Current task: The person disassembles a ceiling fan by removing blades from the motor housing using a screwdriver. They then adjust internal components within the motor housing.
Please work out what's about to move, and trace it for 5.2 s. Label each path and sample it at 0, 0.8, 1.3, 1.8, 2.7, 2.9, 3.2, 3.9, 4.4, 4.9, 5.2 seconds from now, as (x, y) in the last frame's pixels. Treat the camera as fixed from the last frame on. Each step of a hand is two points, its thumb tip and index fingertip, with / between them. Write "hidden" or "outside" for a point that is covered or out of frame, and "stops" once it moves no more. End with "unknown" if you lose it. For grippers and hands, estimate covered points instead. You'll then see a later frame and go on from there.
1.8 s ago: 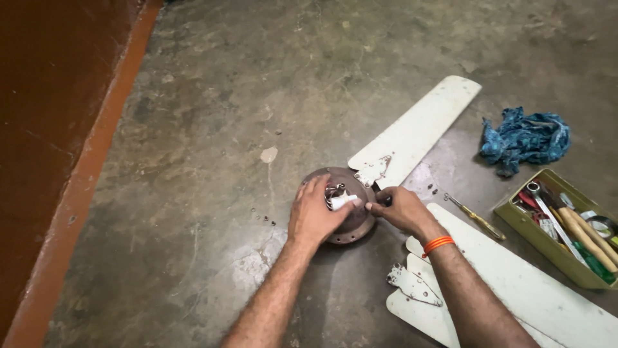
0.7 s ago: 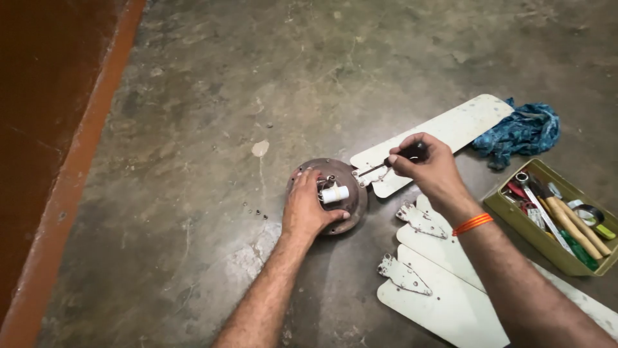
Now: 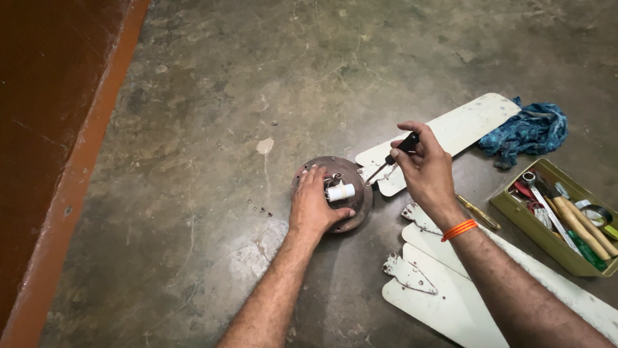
right hand: (394, 152)/(401, 127) (386, 156)/(391, 133) (383, 161)/(390, 140) (379, 158)/(390, 135) (380, 155)/(397, 136) (374, 155)/(393, 134) (374, 158)/(388, 141) (387, 156)/(397, 129) (376, 159)/(388, 133) (376, 158)/(387, 139) (386, 154)/(395, 123)

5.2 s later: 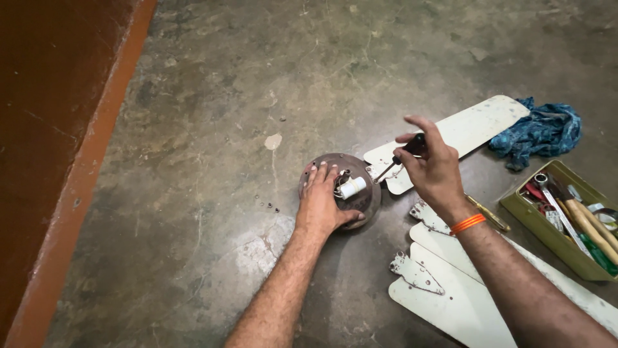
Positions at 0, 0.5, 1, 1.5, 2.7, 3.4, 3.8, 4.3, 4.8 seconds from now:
right hand: (398, 151)/(408, 121) (394, 155)/(400, 129) (394, 154)/(397, 126) (394, 153)/(398, 128) (399, 147)/(397, 122) (392, 151)/(395, 124) (389, 151)/(393, 130) (391, 149)/(397, 119) (393, 147)/(397, 117)

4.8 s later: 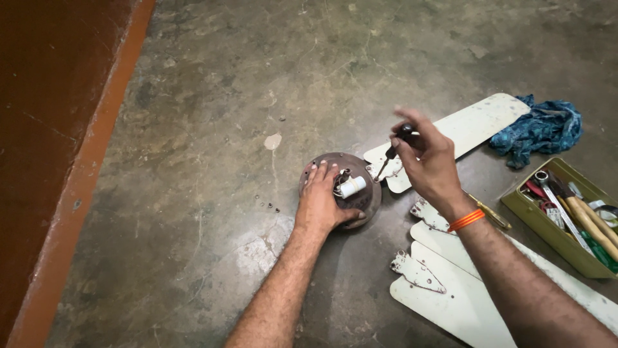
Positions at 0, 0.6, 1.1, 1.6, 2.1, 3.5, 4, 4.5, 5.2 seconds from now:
black-handled screwdriver: (393, 151) (393, 150) (392, 149) (414, 137) (392, 181) (391, 163) (398, 169) (397, 153) (395, 144)
small dark screw: (376, 179) (376, 179) (375, 178) (376, 179) (377, 177) (344, 157) (268, 185) (268, 190) (270, 189)
left hand: (360, 219)/(332, 166) (359, 219)/(333, 165) (359, 219)/(332, 165) (360, 218)/(333, 165) (361, 218)/(332, 164) (341, 164)/(342, 154) (268, 184)/(265, 180) (269, 193)/(264, 182) (350, 222)/(336, 162)
right hand: (392, 145)/(395, 115) (392, 144)/(390, 121) (390, 145)/(391, 124) (406, 141)/(410, 108) (378, 181)/(379, 172) (367, 157)/(363, 155) (397, 145)/(390, 128) (400, 130)/(400, 114) (398, 132)/(405, 122)

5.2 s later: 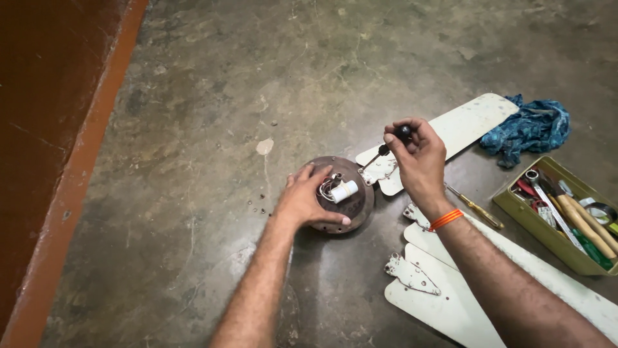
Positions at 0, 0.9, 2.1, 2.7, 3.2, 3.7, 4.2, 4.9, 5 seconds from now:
right hand: (389, 136)/(395, 125) (391, 133)/(397, 121) (381, 141)/(388, 119) (376, 144)/(384, 122) (384, 142)/(393, 113) (372, 143)/(380, 120) (378, 143)/(384, 117) (377, 144)/(387, 121) (380, 143)/(387, 112)

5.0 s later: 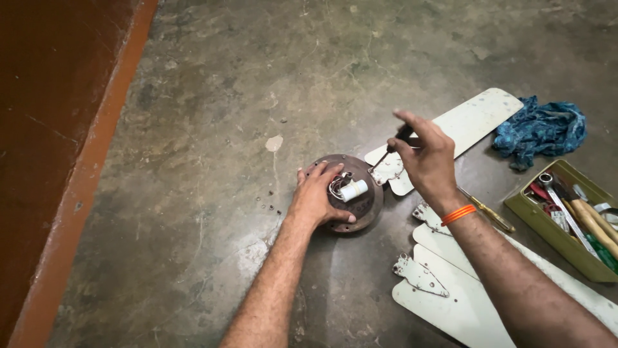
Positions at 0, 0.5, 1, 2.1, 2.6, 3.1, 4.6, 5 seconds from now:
black-handled screwdriver: (394, 146) (392, 146) (393, 146) (391, 146) (389, 144) (392, 144) (383, 173) (394, 163)
small dark screw: (371, 170) (371, 170) (371, 171) (371, 169) (371, 170) (371, 170) (370, 168) (378, 159)
right hand: (390, 143)/(398, 112) (391, 141)/(399, 110) (398, 140)/(398, 109) (387, 140)/(391, 119) (395, 136)/(398, 110) (402, 132)/(400, 105) (370, 172)/(373, 164) (379, 160)/(380, 157)

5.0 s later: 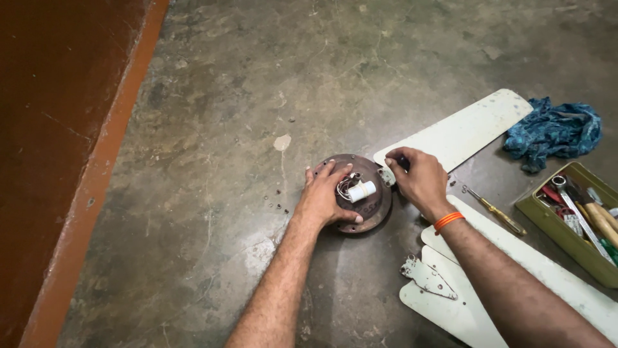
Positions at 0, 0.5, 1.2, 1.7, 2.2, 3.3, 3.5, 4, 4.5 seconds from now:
black-handled screwdriver: (404, 164) (398, 161) (392, 155) (438, 153) (452, 157) (453, 198) (466, 185) (458, 173) (449, 175)
white fan blade: (454, 137) (454, 137) (454, 137) (454, 137) (454, 137) (455, 136) (454, 120) (457, 83) (436, 86)
small dark screw: (387, 159) (371, 157) (331, 154) (269, 181) (267, 189) hidden hidden hidden hidden
left hand: (358, 224)/(350, 165) (349, 167)/(343, 148) (331, 158)/(329, 151) (266, 184)/(266, 177) (261, 193)/(266, 185) (316, 177)/(317, 165) (317, 171)/(317, 161) (391, 152)/(392, 158) (391, 174)/(396, 175)
right hand: (388, 161)/(390, 158) (374, 155)/(374, 158) (370, 151)/(371, 156) (417, 148)/(418, 152) (435, 159)/(440, 158) (438, 169)/(443, 168) (450, 150)/(461, 149) (447, 133)/(447, 116) (435, 135)/(432, 124)

